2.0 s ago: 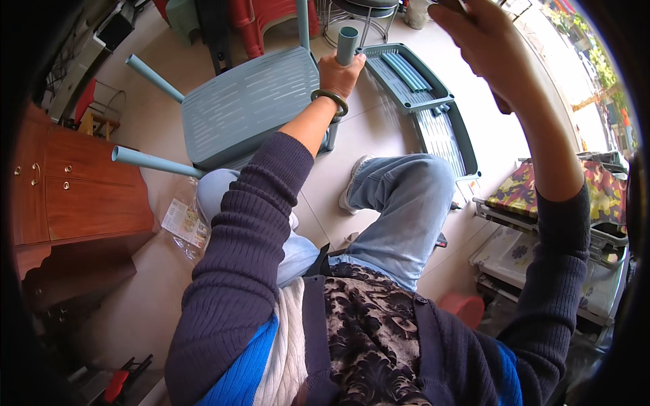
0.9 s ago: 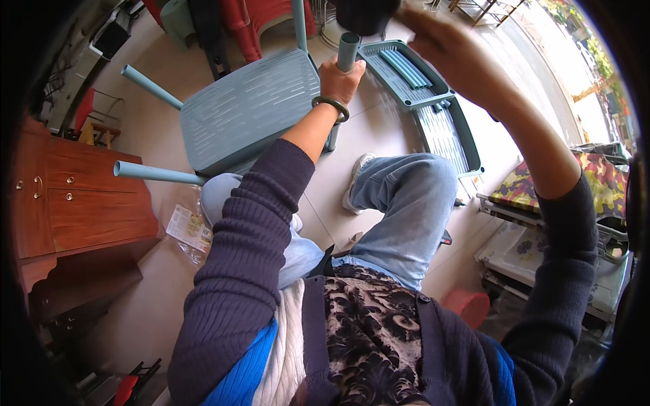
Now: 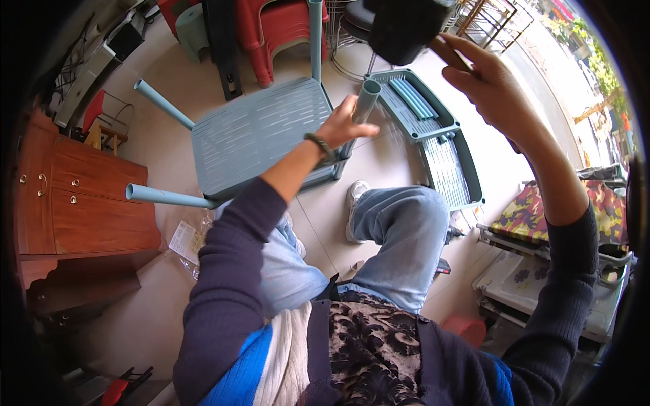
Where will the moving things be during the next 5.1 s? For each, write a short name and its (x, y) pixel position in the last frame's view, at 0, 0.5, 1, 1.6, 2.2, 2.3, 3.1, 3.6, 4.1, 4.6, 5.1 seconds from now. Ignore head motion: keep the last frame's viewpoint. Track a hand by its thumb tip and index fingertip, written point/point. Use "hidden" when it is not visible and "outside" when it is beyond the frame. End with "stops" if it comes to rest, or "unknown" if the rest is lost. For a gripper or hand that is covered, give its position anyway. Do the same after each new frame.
black rubber mallet with wooden handle: (429, 39) outside outside outside outside outside (392, 236) (395, 232) (393, 230) (395, 239) (397, 239)
blue-grey plastic rack frame with four posts: (264, 137) (260, 134) (256, 131) (256, 131) (251, 135) (250, 140) (264, 140) (275, 131) (285, 144) stops
left hand: (374, 122)/(364, 104) (334, 13)/(326, 18) (333, 15)/(329, 20) (335, 16)/(331, 18) (339, 17)/(333, 20) (337, 21)/(329, 23) (278, 176)/(281, 138) (283, 138)/(295, 97) (274, 103)/(286, 64) (271, 102)/(281, 63) (266, 107)/(275, 67)
right hand: (446, 72)/(439, 44) (376, 2)/outside outside outside (352, 0)/outside (375, 16)/(374, 3) (387, 246)/(389, 243) (393, 242)/(391, 237) (376, 247)/(379, 242) (377, 239)/(377, 235) (378, 238)/(377, 235)

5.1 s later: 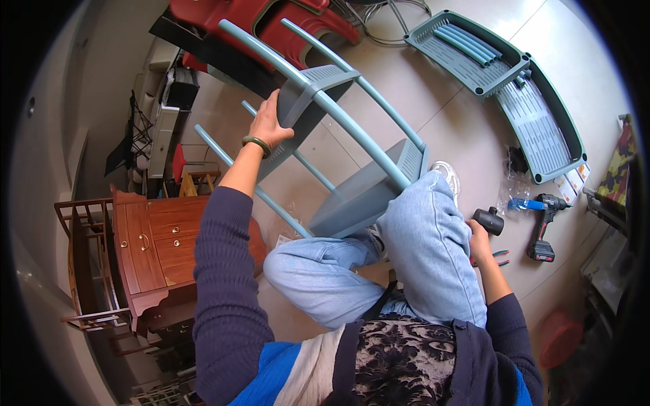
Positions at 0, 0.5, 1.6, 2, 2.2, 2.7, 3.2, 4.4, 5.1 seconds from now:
blue-grey plastic rack frame with four posts: (335, 149) (328, 141) (358, 141) (353, 138) (358, 142) (355, 143) (351, 127) (332, 136) (332, 136)
blue-grey slotted plastic basket tray: (467, 52) (467, 52) (467, 52) (467, 52) (467, 52) (473, 62) (547, 147) (458, 268) (460, 260)
bunch of light blue plastic tubes: (467, 44) (467, 44) (467, 44) (467, 44) (467, 44) (467, 44) (542, 127) (430, 294) (467, 251)
left hand: (289, 131)/(277, 91) (280, 142)/(261, 98) (398, 178)/(390, 149) (398, 178)/(388, 152) (401, 180)/(387, 158) (397, 179)/(387, 156) (427, 158)/(427, 128) (409, 324)/(457, 314) (396, 298)/(404, 254)
right hand: (463, 228)/(463, 223) (463, 233)/(463, 227) (534, 173)/(542, 188) (542, 176)/(550, 181) (509, 121)/(520, 124) (499, 101)/(503, 104) (568, 238)/(571, 224) (528, 379)/(546, 325) (544, 362)/(558, 311)

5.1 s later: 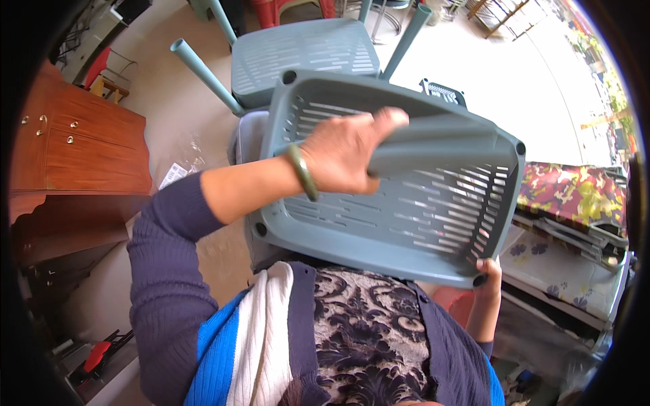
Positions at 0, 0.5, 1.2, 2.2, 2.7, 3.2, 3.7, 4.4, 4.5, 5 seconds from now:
blue-grey slotted plastic basket tray: (391, 181) (411, 175) (411, 175) outside outside outside outside outside outside outside
bunch of light blue plastic tubes: (421, 145) (292, 49) (289, 60) (278, 66) stops
left hand: (368, 168)/(393, 118) (307, 51)/(279, 41) (291, 43)/(263, 49) outside outside outside outside outside outside (167, 12)/(165, 4)
right hand: (482, 265)/(478, 232) (487, 279)/(487, 249) (472, 279)/(470, 253) (522, 16)/outside outside outside outside outside outside outside

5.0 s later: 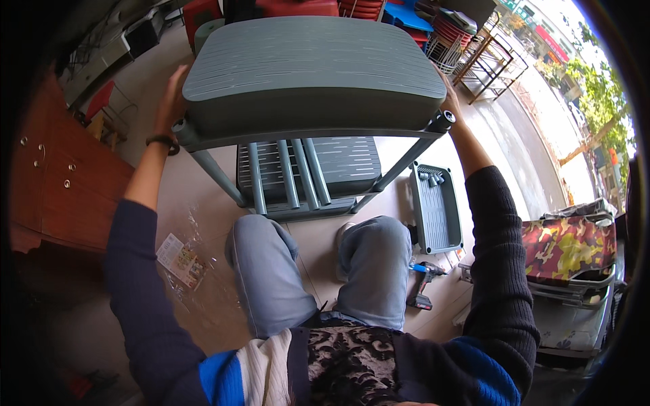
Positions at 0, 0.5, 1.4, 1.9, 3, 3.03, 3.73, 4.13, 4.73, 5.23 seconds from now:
blue-grey slotted plastic basket tray: (315, 76) (332, 85) (328, 87) (325, 87) (249, 120) (245, 118) (219, 118) (232, 108) (260, 85) (251, 79)
left hand: (182, 86)/(180, 73) (171, 125)/(189, 116) (170, 120)/(189, 111) (171, 120)/(188, 112) (255, 160)/(238, 142) (256, 160)/(238, 142) (261, 155)/(242, 143) (266, 156)/(255, 144) (245, 72)/(228, 63) (251, 57)/(247, 51)
right hand: (434, 80)/(442, 70) (445, 110)/(428, 101) (447, 110)/(429, 101) (445, 114)/(434, 105) (244, 139)/(223, 122) (242, 136)/(221, 120) (244, 134)/(224, 127) (251, 134)/(230, 130) (227, 37)/(223, 33) (243, 43)/(244, 43)

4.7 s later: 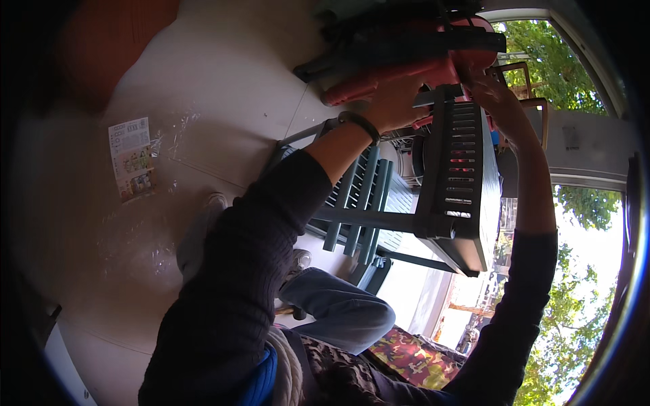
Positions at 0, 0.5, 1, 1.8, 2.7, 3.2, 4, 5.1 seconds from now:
blue-grey plastic rack frame with four posts: (355, 193) (355, 193) (355, 193) (355, 193) (355, 193) (355, 193) (355, 193) (346, 214)
blue-grey slotted plastic basket tray: (462, 178) (462, 161) (461, 163) (463, 164) (459, 163) (461, 163) (463, 185) (471, 217)
left hand: (431, 112)/(425, 79) (445, 108)/(446, 96) (443, 109)/(445, 94) (444, 107)/(436, 99) (447, 114)/(439, 110) (447, 115)/(436, 112) (430, 109)/(428, 76) (450, 71)/(425, 50)
right hand: (474, 91)/(468, 74) (460, 97)/(454, 92) (459, 100)/(451, 90) (460, 99)/(453, 92) (469, 104)/(461, 91) (462, 102)/(454, 91) (543, 175)/(542, 167) (455, 293)/(441, 269)

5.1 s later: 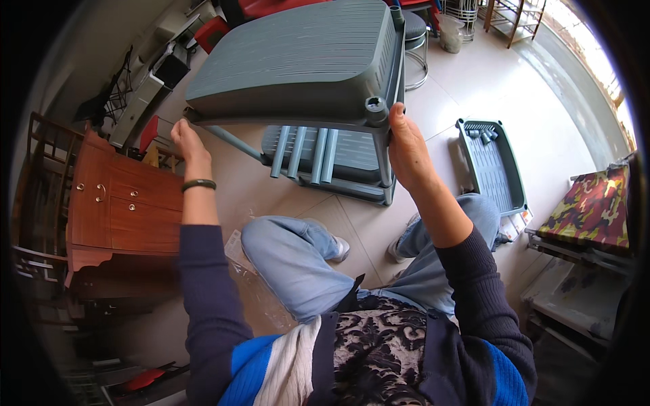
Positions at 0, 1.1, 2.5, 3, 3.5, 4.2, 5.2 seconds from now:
black rubber mallet with wooden handle: (442, 262) (442, 262) (442, 262) (442, 262) (438, 260) (435, 261) (472, 252)
blue-grey plastic rack frame with four posts: (333, 157) (360, 143) (343, 152) (334, 164) (340, 153) stops
blue-grey slotted plastic basket tray: (300, 66) (330, 51) (295, 72) (292, 76) (298, 75) stops
left hand: (180, 116)/(183, 115) (405, 121)/(424, 112) (394, 19)/(375, 14) (388, 16)/(371, 14) outside (326, 160)/(313, 143) (283, 147)/(272, 142)
right hand: (397, 104)/(366, 108) (333, 145)/(339, 144) (374, 48)/(373, 51) (388, 93)/(397, 71) (431, 279)/(432, 278) (422, 276)/(422, 270) (459, 269)/(463, 269)

